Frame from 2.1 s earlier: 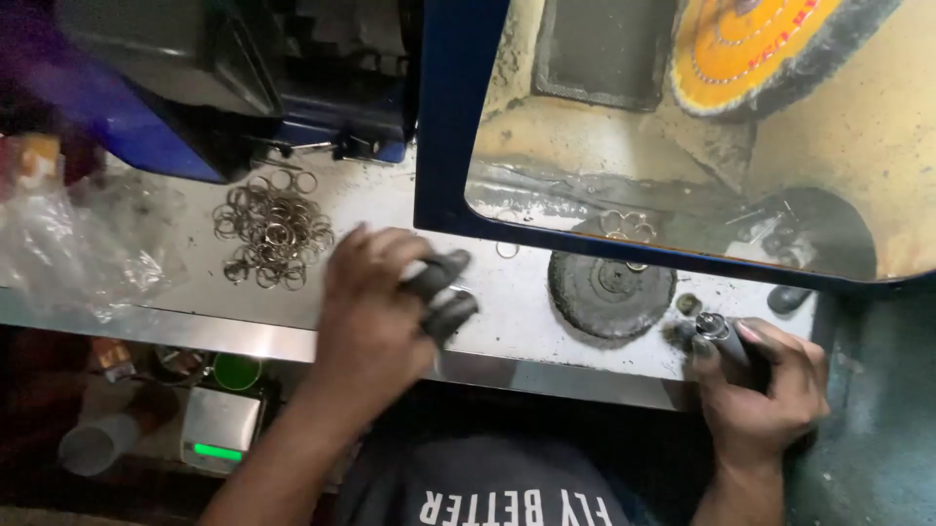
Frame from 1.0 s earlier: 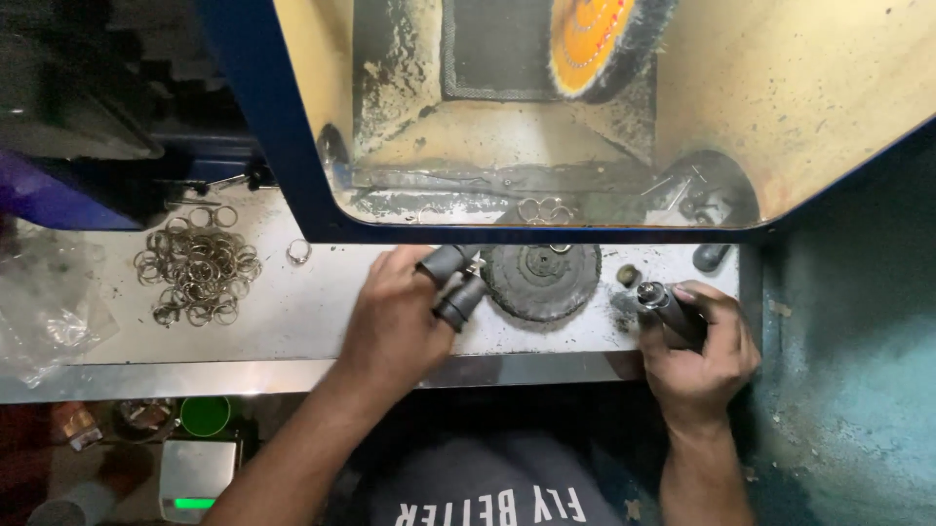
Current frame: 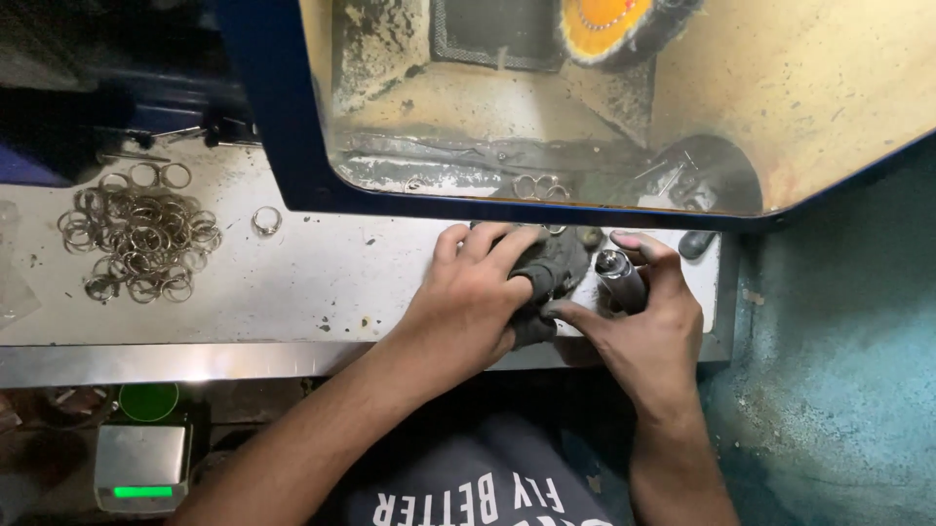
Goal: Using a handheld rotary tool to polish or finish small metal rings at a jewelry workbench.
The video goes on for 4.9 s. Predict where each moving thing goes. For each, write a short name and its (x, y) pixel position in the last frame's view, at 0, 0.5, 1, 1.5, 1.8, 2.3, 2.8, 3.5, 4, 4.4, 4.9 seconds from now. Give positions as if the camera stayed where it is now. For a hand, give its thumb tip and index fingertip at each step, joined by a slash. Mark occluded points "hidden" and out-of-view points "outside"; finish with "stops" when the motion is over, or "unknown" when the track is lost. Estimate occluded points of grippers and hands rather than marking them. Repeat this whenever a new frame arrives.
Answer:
handheld rotary tool: (622, 281) (623, 275) (638, 292) (620, 309) (597, 317) (592, 312) (592, 315) (591, 315) (660, 303) (656, 303) (629, 298)
silver ring: (512, 282) (536, 300) (539, 300) (543, 301) (545, 301) (547, 303) (545, 307) (545, 304) (544, 305) (418, 308) (545, 302)
left hand: (502, 310)/(522, 294) (506, 297)/(515, 294) (517, 304)/(523, 302) (506, 300)/(520, 298) (535, 314)/(526, 298) (489, 312)/(518, 303) (499, 306)/(523, 299) (496, 307)/(515, 305) (509, 299)/(517, 302) (418, 324)/(393, 293) (498, 307)/(517, 300)
right hand: (550, 302)/(625, 234) (557, 292)/(629, 229) (605, 282)/(655, 266) (595, 308)/(625, 290) (562, 315)/(597, 294) (560, 315)/(589, 290) (561, 319)/(591, 292) (559, 316)/(588, 290) (628, 296)/(676, 286) (630, 299)/(669, 280) (570, 298)/(645, 263)

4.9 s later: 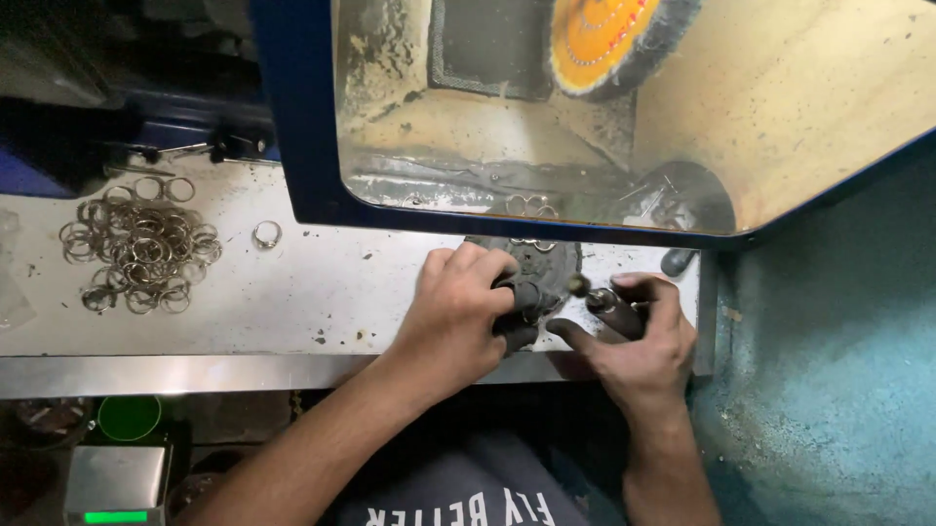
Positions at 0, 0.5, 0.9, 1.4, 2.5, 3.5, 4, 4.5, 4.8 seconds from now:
handheld rotary tool: (617, 314) (607, 312) (579, 323) (592, 328) (592, 305) (595, 336) (579, 327) (617, 320) (621, 318)
left hand: (492, 322)/(511, 315) (487, 315)/(503, 318) (487, 309)/(499, 310) (483, 328)/(514, 300) (488, 343)/(506, 314) (484, 318)/(503, 320) (481, 323)/(506, 321) (495, 319)/(509, 314) (448, 363)/(432, 307)
right hand: (562, 314)/(633, 281) (554, 316)/(619, 290) (544, 321)/(569, 281) (552, 327)/(577, 285) (549, 302)/(570, 265) (569, 339)/(599, 319) (553, 332)/(577, 308) (606, 313)/(626, 296) (594, 321)/(631, 291)

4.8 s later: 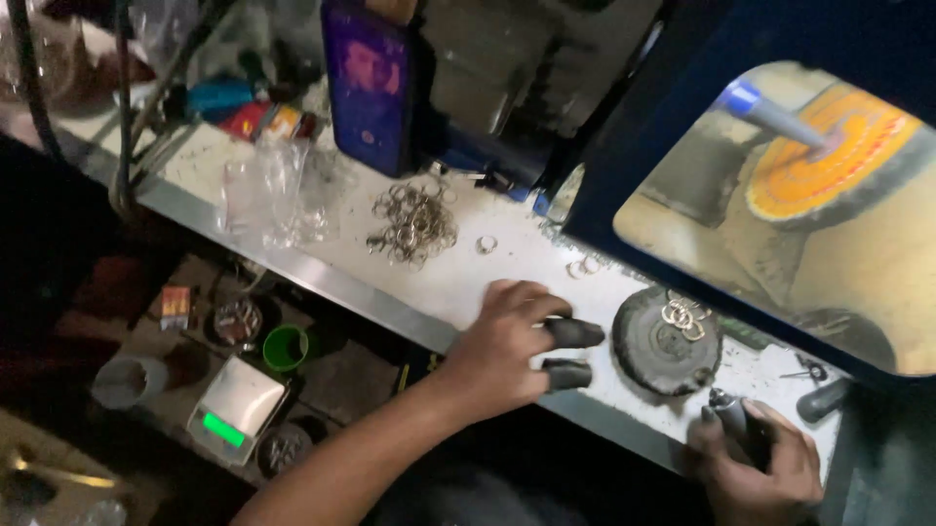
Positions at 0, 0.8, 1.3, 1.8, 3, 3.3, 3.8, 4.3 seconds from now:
handheld rotary tool: (737, 425) (736, 428) (737, 430) (731, 429) (738, 421) (737, 404) (713, 371) (721, 376)
left hand: (588, 380)/(587, 334) (364, 253)/(352, 229) (413, 269)/(393, 243) (481, 265)/(455, 262) (588, 297)/(614, 257) (518, 293)/(511, 297) (584, 396)/(607, 350) (627, 406)/(673, 375)
right hand: (708, 417)/(752, 405) (723, 412)/(747, 406) (721, 409)/(750, 409) (714, 416)/(742, 409) (718, 410)/(747, 407) (708, 401)/(748, 375) (702, 376)/(712, 369) (708, 380)/(712, 375)

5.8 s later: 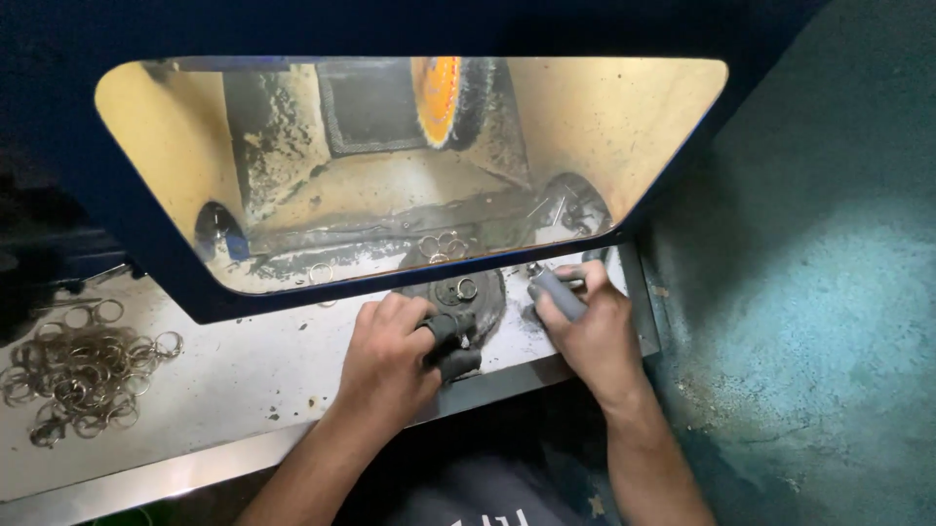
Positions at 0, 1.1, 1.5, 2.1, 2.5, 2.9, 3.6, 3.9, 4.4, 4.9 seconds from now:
handheld rotary tool: (559, 294) (521, 343) (509, 338) (506, 341) (510, 336) (506, 336) (555, 322) stops
left hand: (421, 354)/(434, 353) (424, 349)/(433, 352) (425, 349)/(435, 351) (414, 338)/(437, 352) (415, 333)/(438, 350) (419, 333)/(439, 351) (450, 357)/(431, 359) (341, 333)/(295, 334) (282, 339)/(311, 338) (198, 373)/(220, 364)
right hand: (540, 298)/(561, 279) (495, 351)/(526, 325) (488, 351)/(510, 321) (482, 349)/(506, 325) (485, 347)/(511, 325) (482, 343)/(505, 325) (533, 327)/(568, 308) (535, 327)/(565, 306) (537, 332)/(569, 294) (529, 324)/(566, 295)

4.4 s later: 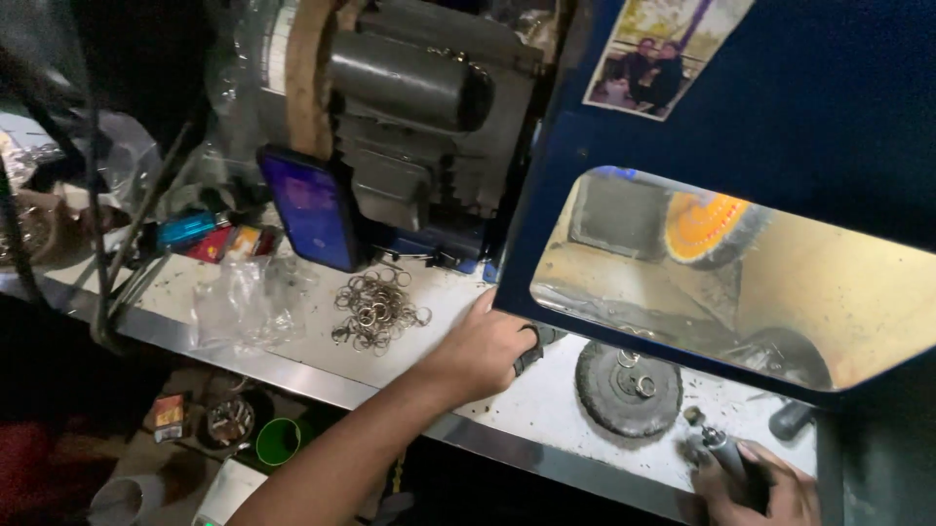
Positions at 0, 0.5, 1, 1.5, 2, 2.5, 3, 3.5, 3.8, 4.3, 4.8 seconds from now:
handheld rotary tool: (731, 463) (730, 458) (746, 455) (761, 453) (681, 399) (685, 427) (679, 421) (722, 431) (705, 420) (735, 428) (735, 425)
silver ring: (645, 386) (645, 386) (645, 386) (644, 396) (644, 407) (643, 418) (640, 431) (644, 434) (641, 432) stops
left hand: (497, 354)/(514, 364) (433, 349)/(448, 351) (602, 452)/(615, 425) (588, 451)/(600, 435) (597, 438)/(621, 394) (590, 433)/(614, 391) (611, 446)/(613, 419) (614, 429)/(624, 425) (612, 424)/(624, 419) (611, 423)/(626, 418) (619, 432)/(627, 416)
right hand: (701, 466)/(747, 448) (700, 451)/(749, 443) (711, 430)/(758, 432) (740, 439)/(777, 439) (654, 404)/(678, 390) (663, 434)/(672, 388) (644, 434)/(665, 387) (668, 437)/(715, 386) (651, 431)/(705, 391) (709, 416)/(740, 409) (711, 424)/(742, 408)

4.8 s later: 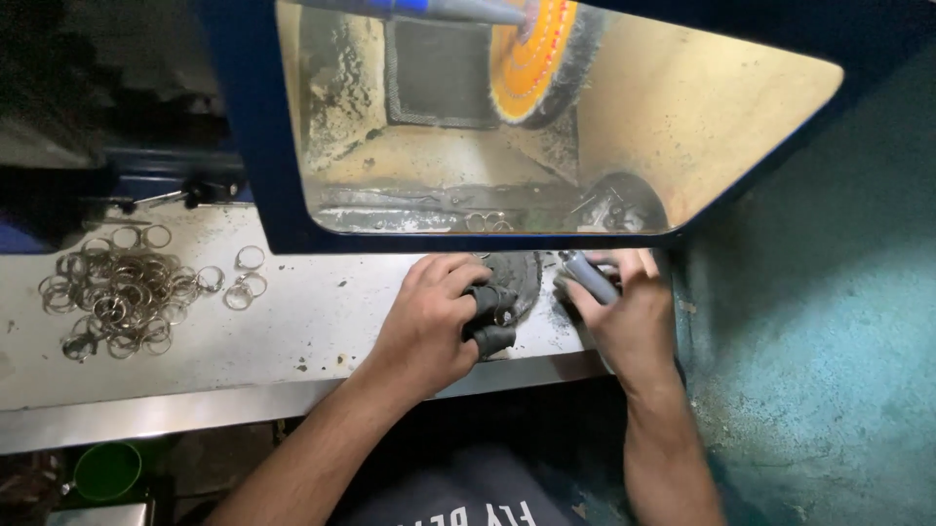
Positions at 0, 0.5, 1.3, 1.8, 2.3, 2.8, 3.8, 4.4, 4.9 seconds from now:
handheld rotary tool: (591, 279) (554, 331) (550, 331) (550, 333) (550, 328) (550, 327) (597, 319) (597, 344) (534, 378)
left hand: (489, 326)/(493, 308) (461, 321)/(485, 314) (466, 330)/(481, 318) (463, 325)/(487, 315) (475, 326)/(489, 313) (464, 331)/(487, 315) (470, 337)/(478, 319) (360, 356)/(333, 327) (475, 401)/(507, 377)
right hand: (571, 285)/(595, 260) (525, 335)/(555, 315) (531, 337)/(544, 311) (525, 346)/(546, 313) (528, 340)/(545, 309) (527, 334)/(546, 307) (570, 330)/(608, 300) (554, 348)/(597, 303) (493, 402)/(495, 355)

